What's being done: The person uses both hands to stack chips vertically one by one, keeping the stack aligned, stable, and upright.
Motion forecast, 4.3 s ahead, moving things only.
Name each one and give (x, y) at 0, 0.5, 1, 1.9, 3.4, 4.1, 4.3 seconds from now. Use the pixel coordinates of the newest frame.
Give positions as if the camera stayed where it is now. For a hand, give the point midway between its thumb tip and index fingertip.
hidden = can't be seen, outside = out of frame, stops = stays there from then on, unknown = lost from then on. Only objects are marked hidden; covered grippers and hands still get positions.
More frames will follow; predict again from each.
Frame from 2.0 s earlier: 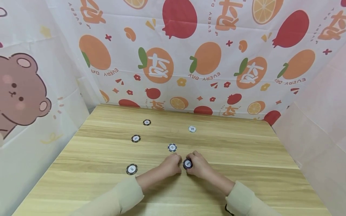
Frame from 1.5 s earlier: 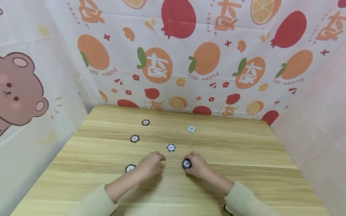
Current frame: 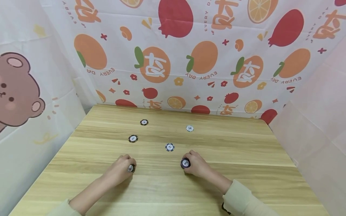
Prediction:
black poker chip: (131, 168) (132, 167) (136, 166) (154, 165) (184, 163) (187, 163) (188, 163)
left hand: (123, 170) (125, 170) (130, 168) (148, 167) (173, 164) (177, 163) (177, 163)

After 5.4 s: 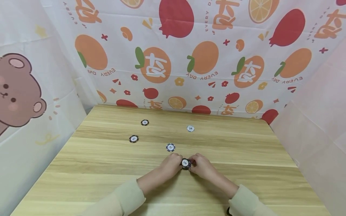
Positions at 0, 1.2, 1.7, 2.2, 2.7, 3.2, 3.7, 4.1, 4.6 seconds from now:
left hand: (171, 165) (173, 165) (167, 163) (165, 149) (164, 150) (164, 150) (162, 152) (160, 154) (160, 156)

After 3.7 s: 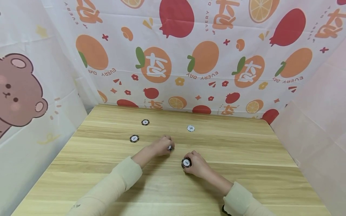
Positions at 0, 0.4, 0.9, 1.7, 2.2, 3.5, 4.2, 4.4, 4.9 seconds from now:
blue and white poker chip: (170, 148) (170, 149) (169, 151) (176, 159) (180, 162) (186, 162) stops
left hand: (162, 152) (161, 153) (160, 155) (168, 161) (173, 163) (174, 165) stops

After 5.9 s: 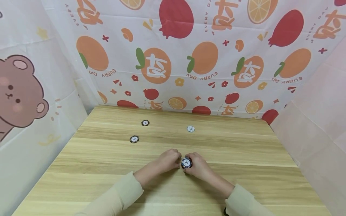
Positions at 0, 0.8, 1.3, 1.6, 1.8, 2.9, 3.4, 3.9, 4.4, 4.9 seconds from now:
stack of poker chips: (187, 164) (186, 164) (185, 159) (182, 155) stops
blue and white poker chip: (187, 163) (186, 162) (185, 158) (182, 154) stops
black poker chip: (135, 139) (136, 139) (136, 138) (136, 138) (136, 138) (139, 138) (141, 140) (149, 144) (160, 147) (167, 149)
left hand: (170, 163) (129, 141) (127, 140) (127, 139) (128, 140) (131, 140) (134, 142) (142, 145) (153, 149) (161, 151)
right hand: (176, 164) (175, 165) (174, 161) (172, 157) stops

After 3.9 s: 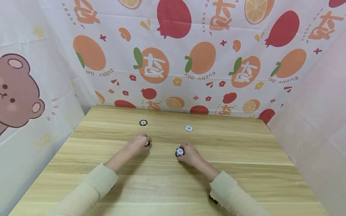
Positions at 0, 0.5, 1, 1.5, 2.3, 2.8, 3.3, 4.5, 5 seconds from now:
black poker chip: (147, 143) (158, 147) (165, 149) (176, 149) (181, 151) stops
left hand: (140, 145) (151, 149) (159, 151) (167, 151) (173, 153) (171, 153) (166, 154) (170, 154) (170, 154)

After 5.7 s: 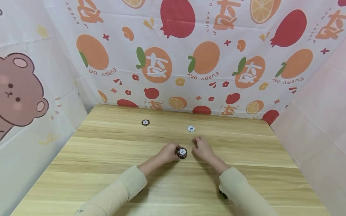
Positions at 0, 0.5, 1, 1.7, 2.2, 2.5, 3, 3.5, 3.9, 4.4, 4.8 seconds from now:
white 10 poker chip: (191, 128) (191, 128) (191, 128) (190, 130) (190, 132) (191, 133) (190, 136) (192, 139) (192, 142) (191, 144) (190, 146)
right hand: (184, 145) (185, 138) (185, 133) (179, 129) (179, 132) (179, 133) (179, 138) (180, 141) (179, 144) (178, 146) (176, 148)

